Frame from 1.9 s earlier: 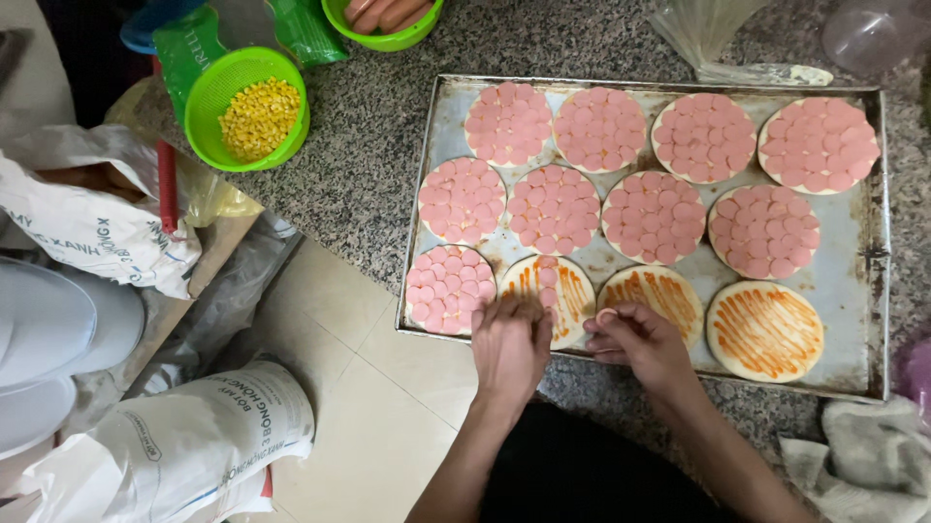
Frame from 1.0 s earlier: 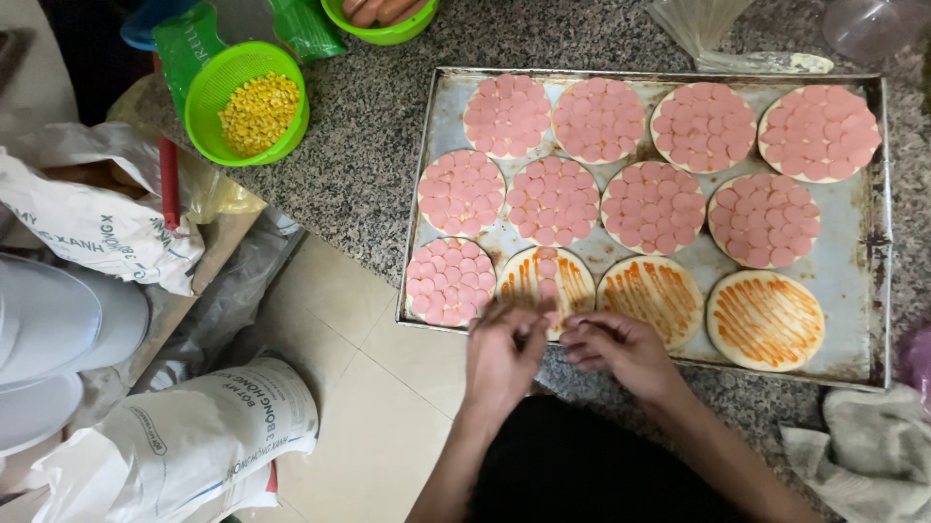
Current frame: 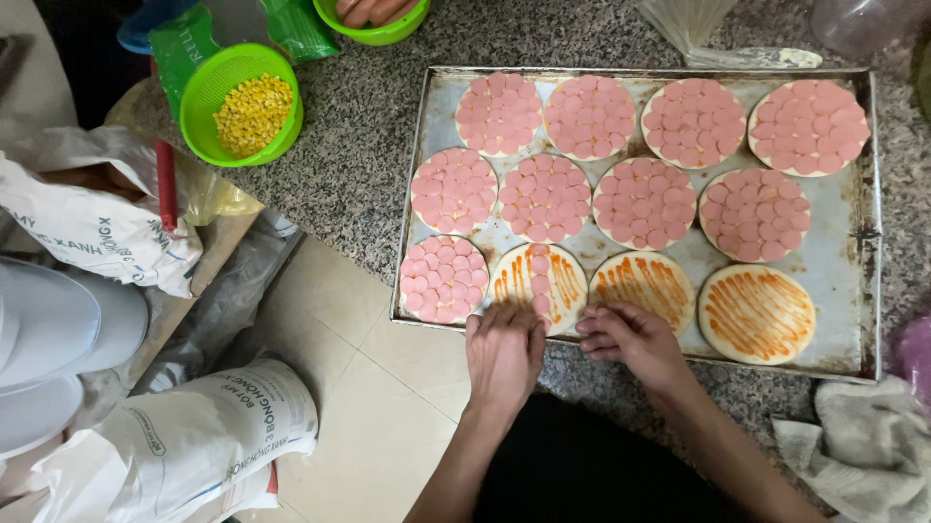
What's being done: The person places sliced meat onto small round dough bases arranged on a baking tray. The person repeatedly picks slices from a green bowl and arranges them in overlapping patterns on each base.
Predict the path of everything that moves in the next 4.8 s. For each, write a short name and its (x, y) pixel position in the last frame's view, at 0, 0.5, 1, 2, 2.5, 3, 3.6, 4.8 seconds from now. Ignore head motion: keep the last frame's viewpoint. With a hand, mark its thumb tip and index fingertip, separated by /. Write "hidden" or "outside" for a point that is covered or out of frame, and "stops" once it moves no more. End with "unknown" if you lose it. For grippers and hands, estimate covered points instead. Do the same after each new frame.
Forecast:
handful of pink sausage slices: hidden hidden hidden hidden hidden outside hidden (578, 318)
left hand: (547, 325)/(535, 332) (534, 329)/(534, 325) (519, 335)/(518, 324) (663, 446)/(660, 427) (677, 454)/(671, 434) (669, 456)/(667, 438) (669, 459)/(665, 444) (536, 308)/(537, 313)
right hand: (596, 311)/(586, 310) (601, 310)/(591, 311) (887, 317)/(856, 314) outside outside outside (928, 370)/(925, 369) (567, 312)/(560, 303)

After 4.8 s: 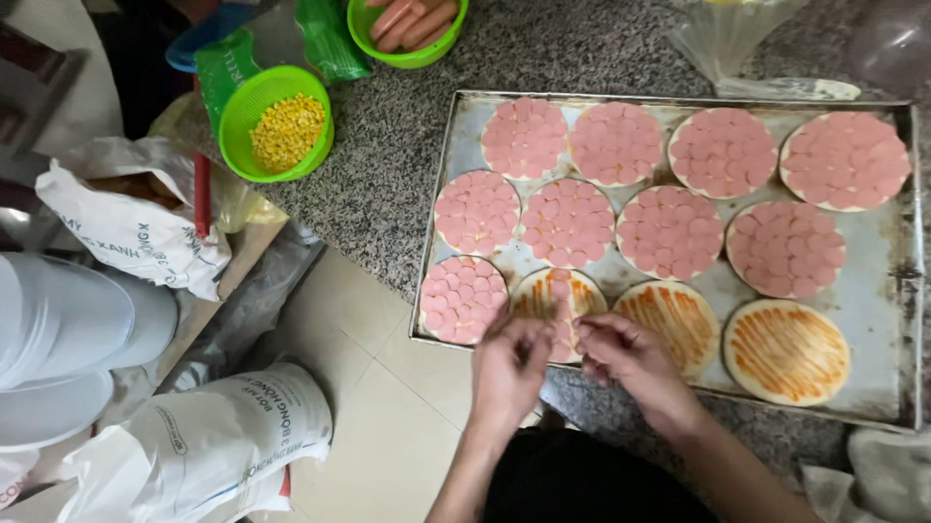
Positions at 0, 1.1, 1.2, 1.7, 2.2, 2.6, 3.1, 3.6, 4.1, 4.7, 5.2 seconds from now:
handful of pink sausage slices: (594, 343) (609, 326) (609, 326) (598, 319) (591, 332) (601, 330) (598, 328) (598, 331) (589, 333) (562, 342) (580, 338)
left hand: (551, 332)/(552, 337) (541, 273)/(538, 272) (540, 272)/(537, 271) (543, 271)/(537, 273) (568, 301)/(574, 292) (516, 284)/(514, 288) (530, 278)/(516, 288) (531, 271)/(517, 287) (559, 310)/(564, 296) (539, 330)/(533, 326) (517, 296)/(508, 299)
right hand: (582, 337)/(576, 327) (603, 312)/(598, 309) (605, 308)/(599, 306) (591, 305)/(590, 301) (579, 301)/(576, 310) (591, 310)/(587, 303) (589, 319)/(581, 304) (589, 307)/(579, 305) (582, 309)/(573, 309) (553, 331)/(550, 329) (574, 327)/(577, 306)

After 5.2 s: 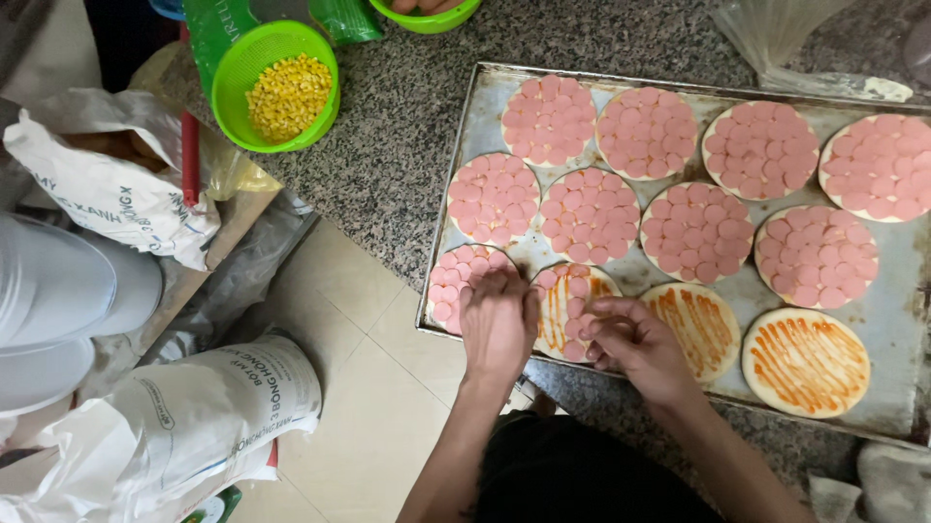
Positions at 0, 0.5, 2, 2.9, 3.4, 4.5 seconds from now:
left hand: (536, 293)/(526, 295) (548, 290)/(531, 299) (535, 310)/(523, 305) (593, 352)/(593, 335) (571, 337)/(569, 338) (509, 324)/(506, 340)
right hand: (593, 327)/(596, 305) (589, 329)/(589, 309) (599, 326)/(588, 312) (598, 321)/(588, 316) (580, 339)/(569, 331) (582, 334)/(570, 340)

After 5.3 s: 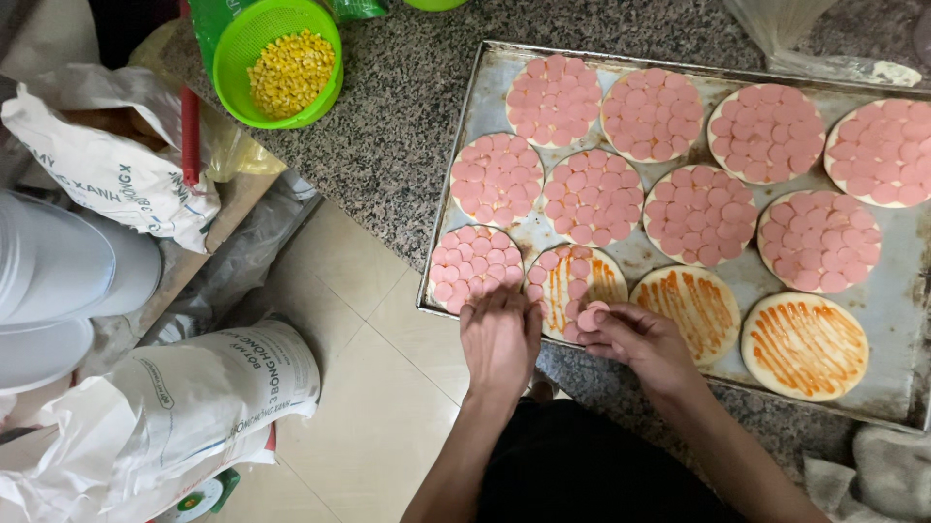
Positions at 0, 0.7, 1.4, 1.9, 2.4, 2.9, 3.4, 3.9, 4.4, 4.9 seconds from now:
handful of pink sausage slices: (594, 320) (608, 340) (608, 313) (607, 317) (606, 329) (623, 318) (616, 309) (585, 319) (625, 324) (617, 320)
left hand: (541, 308)/(526, 316) (581, 324)/(580, 319) (525, 307)/(520, 314) (554, 325)/(541, 333) (590, 316)/(583, 307) (563, 277)/(562, 273) (562, 264)/(549, 264) (590, 304)/(581, 298) (572, 291)/(567, 290) (563, 286)/(551, 284)
right hand: (592, 315)/(588, 309) (587, 310)/(576, 307) (604, 304)/(603, 305) (605, 304)/(602, 305) (590, 301)/(584, 305) (616, 294)/(610, 299) (613, 296)/(608, 301) (587, 313)/(575, 313) (615, 317)/(603, 289) (613, 302)/(604, 310)

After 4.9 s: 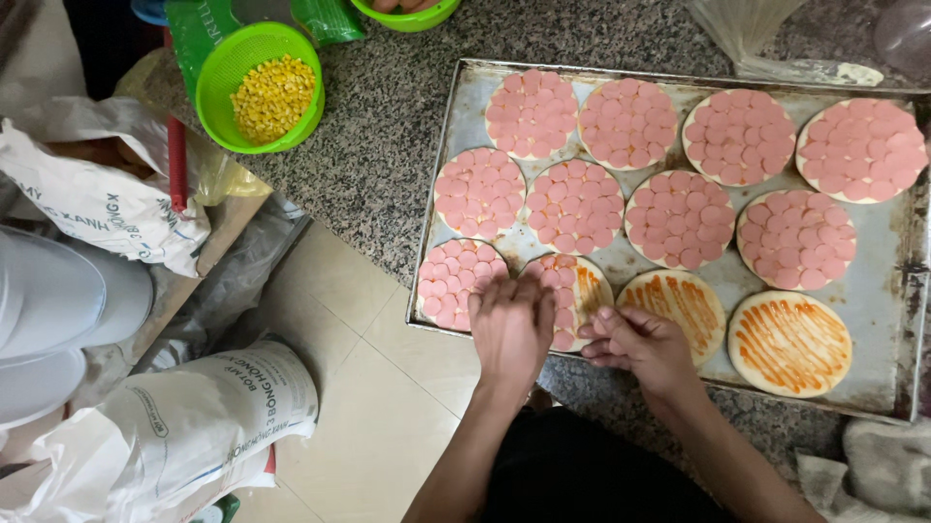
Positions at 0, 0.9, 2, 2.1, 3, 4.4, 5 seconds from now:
handful of pink sausage slices: (607, 327) (619, 315) (575, 328) (566, 321) hidden hidden hidden
left hand: (550, 296)/(539, 294) (550, 323)/(550, 319) (576, 333)/(571, 320) (565, 329)/(558, 322) (527, 301)/(513, 306) (758, 493)/(741, 479) (764, 500)/(745, 484)
right hand: (602, 310)/(593, 317) (611, 316)/(604, 284) (576, 330)/(573, 318) (571, 333)/(566, 317) (593, 320)/(585, 314) outside outside

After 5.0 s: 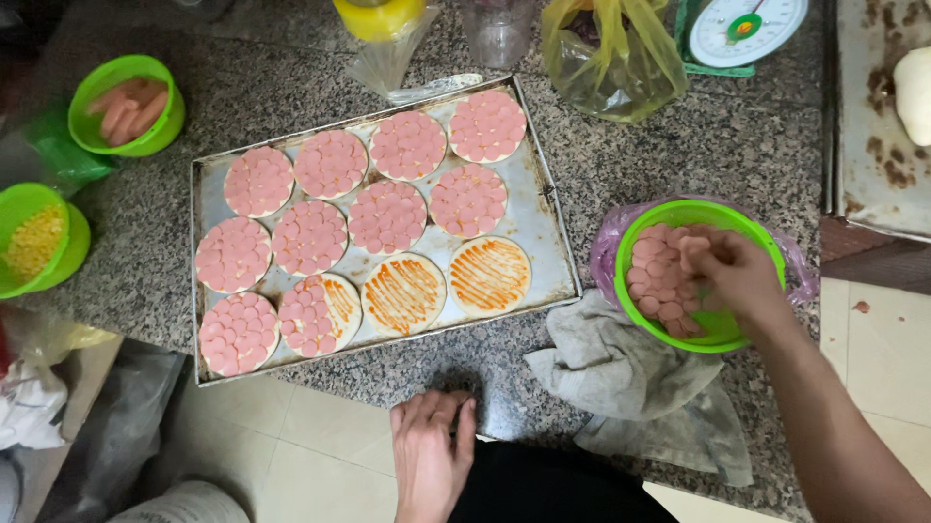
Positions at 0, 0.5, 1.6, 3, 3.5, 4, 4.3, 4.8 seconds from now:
handful of pink sausage slices: (694, 253) (591, 282) (369, 325) (369, 322) (373, 320) (384, 308) (380, 308) (377, 313)
left hand: (470, 405)/(469, 402) (465, 380)/(468, 374) (284, 337)/(288, 341) (323, 313)/(319, 305) (325, 303)/(320, 300) (324, 282)/(326, 285) (322, 281)/(310, 267) (344, 301)/(343, 290)
right hand: (687, 253)/(693, 244) (596, 268)/(581, 266) (359, 294)/(353, 314) (361, 302)/(360, 293) (368, 296)/(369, 299) (377, 296)/(378, 302) (369, 302)/(373, 303) (369, 291)/(372, 297)

